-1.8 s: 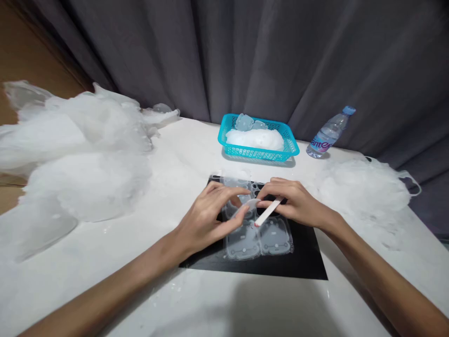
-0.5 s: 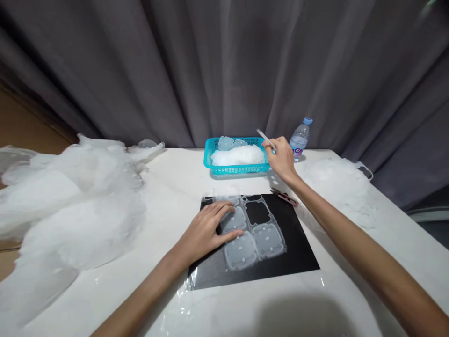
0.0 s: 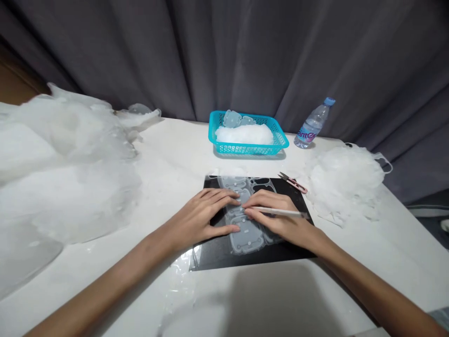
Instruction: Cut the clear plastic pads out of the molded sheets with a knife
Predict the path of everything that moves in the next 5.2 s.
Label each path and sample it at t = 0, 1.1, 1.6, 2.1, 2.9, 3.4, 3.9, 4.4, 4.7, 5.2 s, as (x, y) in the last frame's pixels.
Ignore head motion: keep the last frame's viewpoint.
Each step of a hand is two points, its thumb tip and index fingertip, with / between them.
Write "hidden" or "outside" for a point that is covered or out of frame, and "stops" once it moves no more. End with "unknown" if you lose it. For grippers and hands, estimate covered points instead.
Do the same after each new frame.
white craft knife: (277, 212) (276, 234) (279, 228) (278, 231) (278, 228) (279, 227) (278, 228) (276, 233) (271, 232) (277, 216)
left hand: (240, 232)/(241, 206) (246, 231)/(243, 209) (245, 231)/(244, 206) (246, 231)/(243, 208) (246, 232)/(245, 207) (247, 232)/(244, 205) (246, 232)/(244, 206) (245, 230)/(244, 204) (246, 222)/(236, 198) (244, 212)/(234, 226)
right hand: (251, 211)/(247, 216) (252, 223)/(247, 226) (254, 223)/(248, 224) (254, 224)/(248, 225) (255, 223)/(250, 223) (255, 223)/(250, 223) (255, 221)/(250, 222) (253, 223)/(248, 222) (247, 219)/(242, 208) (256, 202)/(247, 203)

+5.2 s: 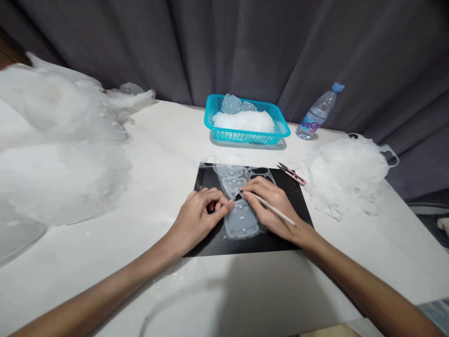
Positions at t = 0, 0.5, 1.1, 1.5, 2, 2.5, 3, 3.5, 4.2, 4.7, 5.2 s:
white craft knife: (270, 208) (279, 212) (268, 219) (272, 209) (271, 208) (271, 215) (259, 205) (269, 211) (244, 194) (228, 194) (251, 195)
clear plastic pad: (234, 187) (237, 182) (232, 190) (235, 187) (234, 189) (232, 190) (233, 198) (231, 194) (231, 215) (235, 224) (228, 217)
left hand: (236, 202)/(226, 216) (227, 186)/(224, 207) (230, 190)/(237, 193) (231, 188)/(240, 183) (228, 186)/(242, 190) (239, 195)/(243, 190) (245, 199)/(248, 200) (241, 194)/(244, 193) (239, 205)/(226, 229) (241, 219)/(236, 235) (233, 204)/(231, 209)
right hand: (249, 193)/(240, 193) (248, 201)/(238, 196) (257, 189)/(247, 185) (251, 193)/(248, 195) (250, 195)/(248, 196) (249, 199)/(245, 197) (253, 195)/(251, 197) (246, 197)/(243, 202) (226, 194)/(222, 194) (238, 183)/(233, 188) (234, 199)/(235, 204)

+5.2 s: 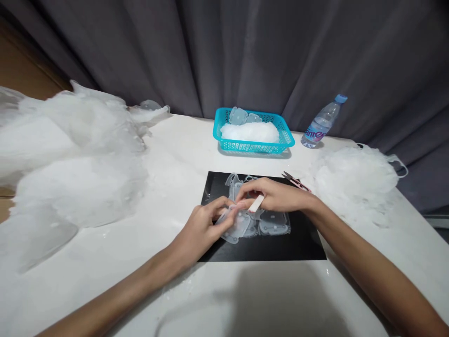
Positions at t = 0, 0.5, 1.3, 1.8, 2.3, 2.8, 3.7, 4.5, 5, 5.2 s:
white craft knife: (256, 203) (244, 210) (259, 196) (250, 192) (276, 225) (288, 196) (296, 197) stops
clear plastic pad: (235, 224) (237, 227) (232, 215) (241, 216) (239, 209) (250, 201) (248, 217) (252, 219) (247, 209) (244, 202)
molded clear plastic sheet: (257, 217) (255, 221) (258, 213) (259, 211) (248, 203) (258, 209) stops
pink thread snips: (296, 182) (296, 182) (296, 182) (296, 182) (296, 182) (296, 182) (296, 182) (296, 176) (273, 208) (269, 208)
left hand: (239, 211)/(238, 216) (238, 222)/(234, 232) (240, 206)/(236, 206) (242, 215)/(245, 212) (241, 208)/(239, 207) (259, 196)/(244, 191) (263, 218)/(260, 216) (264, 212)/(258, 220) (254, 202)/(251, 200) (254, 201)/(251, 201)
right hand: (240, 207)/(241, 211) (242, 199)/(243, 204) (247, 203)/(243, 204) (249, 183)/(247, 186) (254, 212)/(253, 206) (277, 192)/(279, 189) (267, 217)/(263, 220) (300, 176)/(297, 178) (266, 214)/(265, 222) (267, 211)/(262, 225)

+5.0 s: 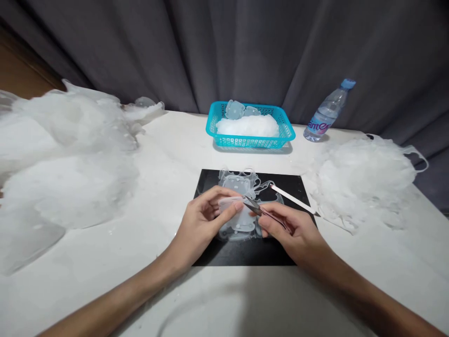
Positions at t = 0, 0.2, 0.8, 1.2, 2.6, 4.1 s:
clear plastic pad: (236, 212) (232, 204) (241, 202) (243, 203) (246, 227) (247, 224)
left hand: (244, 204)/(242, 202) (243, 203)/(241, 203) (243, 210)/(241, 208) (241, 212)/(243, 215) stops
right hand: (257, 218)/(256, 227) (258, 214)/(254, 229) (263, 215)/(255, 228) (264, 219)/(251, 216) (261, 220)/(247, 208) (263, 215)/(248, 203)

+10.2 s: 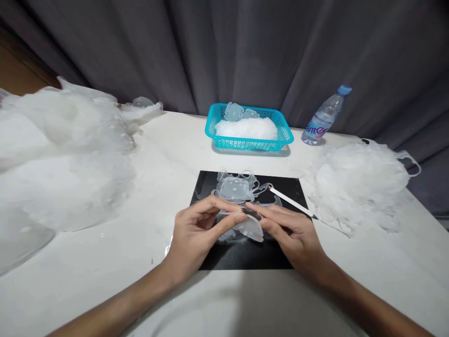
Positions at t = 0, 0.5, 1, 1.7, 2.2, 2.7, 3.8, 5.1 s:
white craft knife: (293, 203) (293, 203) (293, 203) (293, 203) (296, 204) (307, 191) (327, 211) (323, 224)
clear plastic pad: (248, 226) (248, 224) (247, 223) (239, 217) (239, 200) (238, 100) hidden hidden
molded clear plastic sheet: (243, 198) (243, 198) (243, 198) (243, 198) (243, 198) (243, 198) (255, 187) (253, 190)
pink thread snips: (256, 213) (261, 212) (257, 213) (297, 178) (306, 175) stops
left hand: (243, 215)/(241, 216) (242, 214)/(241, 214) (242, 214)/(241, 215) (244, 208)/(240, 205) (240, 189)/(234, 181) (254, 97)/(247, 99) (261, 234)/(280, 217) (265, 239)/(274, 217)
right hand: (258, 220)/(245, 206) (262, 217)/(249, 204) (259, 218)/(244, 208) (291, 177)/(291, 173) (283, 206)/(288, 203) (286, 187)/(290, 193) (291, 210)/(284, 213) (287, 223)/(279, 221)

